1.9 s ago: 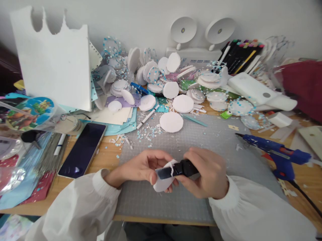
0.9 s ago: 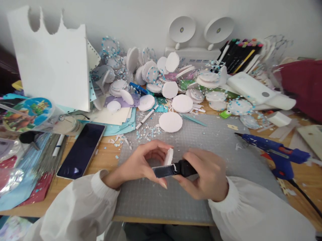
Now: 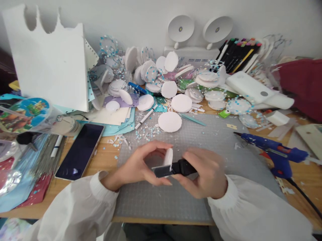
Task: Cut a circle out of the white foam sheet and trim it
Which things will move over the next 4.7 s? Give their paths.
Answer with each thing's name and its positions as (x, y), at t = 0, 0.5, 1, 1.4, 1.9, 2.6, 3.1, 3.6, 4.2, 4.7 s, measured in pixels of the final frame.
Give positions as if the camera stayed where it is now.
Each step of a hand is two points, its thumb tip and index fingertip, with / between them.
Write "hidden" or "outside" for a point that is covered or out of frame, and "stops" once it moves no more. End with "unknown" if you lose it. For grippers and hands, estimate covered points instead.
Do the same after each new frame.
white foam circle: (167, 162) (163, 161) (167, 153) (168, 153) (168, 161) (164, 155) (168, 155) (167, 156) (166, 159) (168, 156)
black utility knife: (181, 167) (191, 152) (184, 177) (186, 176) (185, 171) (192, 151) (181, 163) (181, 162) (186, 157) (183, 160)
left hand: (168, 188)/(172, 148) (164, 188)/(166, 144) (171, 173)/(170, 141) (171, 173)/(172, 141) (168, 172)/(179, 151) (164, 166)/(169, 143) (169, 180)/(173, 143) (169, 181)/(173, 144) (166, 181)/(171, 144) (169, 181)/(175, 144)
right hand: (174, 172)/(184, 166) (183, 157)/(191, 157) (176, 163)/(176, 157) (185, 157)/(180, 159) (181, 156)/(176, 152) (186, 153)/(191, 152) (174, 166)/(185, 163) (174, 167)/(184, 163) (179, 161)/(187, 160) (176, 164)/(186, 161)

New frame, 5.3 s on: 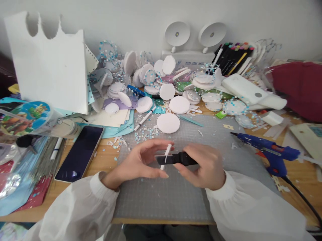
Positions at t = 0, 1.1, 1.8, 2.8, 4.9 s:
white foam circle: (166, 157) (165, 155) (163, 154) (160, 156) (172, 173)
black utility knife: (182, 159) (185, 175) (199, 150) (210, 121) (208, 122)
left hand: (166, 179)/(171, 144) (169, 175)/(168, 143) (169, 170)/(167, 145) (162, 141)/(165, 146) unknown
right hand: (175, 161)/(185, 161) (179, 159)/(177, 155) (190, 146)/(193, 141) (202, 129)/(202, 125) (203, 132)/(199, 138)

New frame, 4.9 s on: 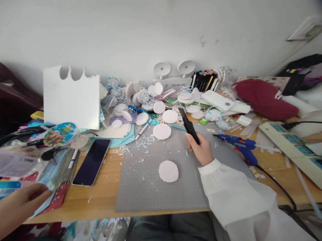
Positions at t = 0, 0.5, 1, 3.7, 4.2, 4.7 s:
black utility knife: (189, 127) (192, 129) (202, 135) stops
thin metal wire: hidden hidden hidden (187, 166) (186, 169) (181, 163)
right hand: (187, 135)/(187, 141) (196, 137)/(197, 132) (185, 144)/(181, 147) (184, 142)/(185, 151) (186, 142)/(185, 150) (187, 150)/(186, 152)

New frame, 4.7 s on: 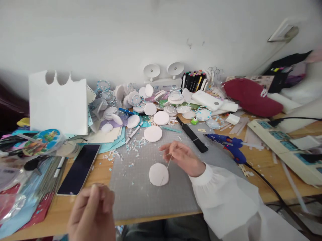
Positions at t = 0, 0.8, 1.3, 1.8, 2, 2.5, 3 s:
thin metal wire: (168, 167) (187, 142) (166, 170) (155, 177) (142, 206) (74, 220) (173, 166)
left hand: (105, 186)/(105, 195) (134, 180)/(135, 190) (136, 203)/(142, 196) (127, 178)/(137, 164) (122, 178)/(137, 186) unknown
right hand: (173, 153)/(172, 154) (186, 142)/(187, 144) (179, 153)/(185, 159) (144, 214)/(150, 220) (141, 236)/(150, 238) (118, 204)/(132, 199) (179, 186)/(176, 188)

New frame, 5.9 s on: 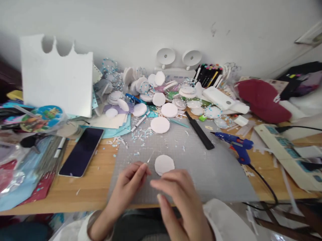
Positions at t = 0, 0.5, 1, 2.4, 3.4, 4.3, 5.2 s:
thin metal wire: (149, 160) (160, 177) (164, 184) (164, 184) (166, 196) (164, 191) (167, 219)
left hand: (148, 165)/(150, 176) (158, 177)/(160, 192) (162, 182)/(162, 199) (163, 178)/(161, 194) (166, 191)/(161, 207) (163, 200)/(164, 190) (165, 213)/(164, 211)
right hand: (159, 212)/(150, 196) (172, 194)/(165, 190) (171, 191)/(165, 191) (167, 186)/(163, 188) (168, 198)/(167, 198) (173, 197)/(167, 199) (168, 199)/(166, 207)

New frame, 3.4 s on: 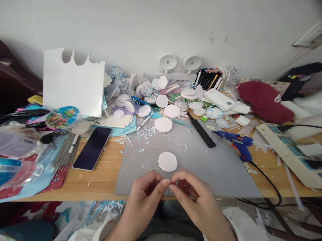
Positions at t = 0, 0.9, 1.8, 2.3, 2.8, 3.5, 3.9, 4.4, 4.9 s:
thin metal wire: (170, 183) (168, 180) (171, 204) (166, 196) (180, 219) (168, 184) (169, 181) (172, 186) (179, 187)
left hand: (170, 178)/(165, 193) (167, 187)/(168, 180) (169, 198)/(168, 198) (167, 187)/(159, 207) (171, 196)/(166, 214) (160, 186)/(164, 173) (159, 183)/(165, 171) (171, 191)/(164, 207) (169, 191)/(166, 204)
right hand: (172, 185)/(170, 186) (176, 185)/(171, 186) (171, 186)/(170, 193) (175, 196)/(166, 200) (172, 212)/(173, 210) (175, 185)/(173, 190) (175, 185)/(173, 191) (180, 180)/(178, 180) (176, 188)/(176, 186)

